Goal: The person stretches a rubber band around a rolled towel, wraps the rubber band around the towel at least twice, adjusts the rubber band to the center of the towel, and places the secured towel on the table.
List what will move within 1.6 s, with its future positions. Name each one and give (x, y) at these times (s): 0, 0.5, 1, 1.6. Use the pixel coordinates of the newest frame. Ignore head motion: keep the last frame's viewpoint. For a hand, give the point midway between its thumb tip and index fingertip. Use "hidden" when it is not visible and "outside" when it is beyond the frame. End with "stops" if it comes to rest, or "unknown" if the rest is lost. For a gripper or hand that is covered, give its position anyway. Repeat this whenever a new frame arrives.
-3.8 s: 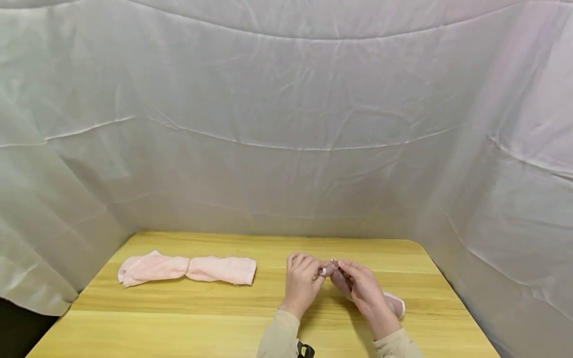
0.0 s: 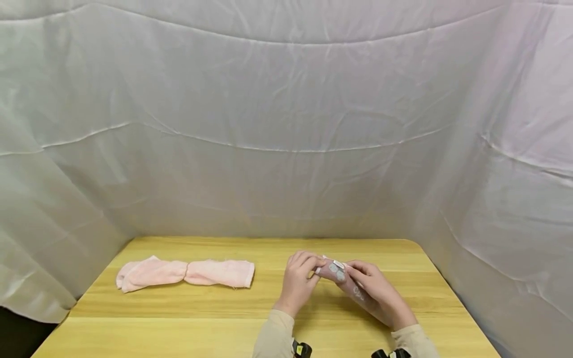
rolled mauve and white towel: (346, 280) (345, 274) (336, 274) (334, 281)
right hand: (345, 267) (346, 262) (334, 267) (330, 272)

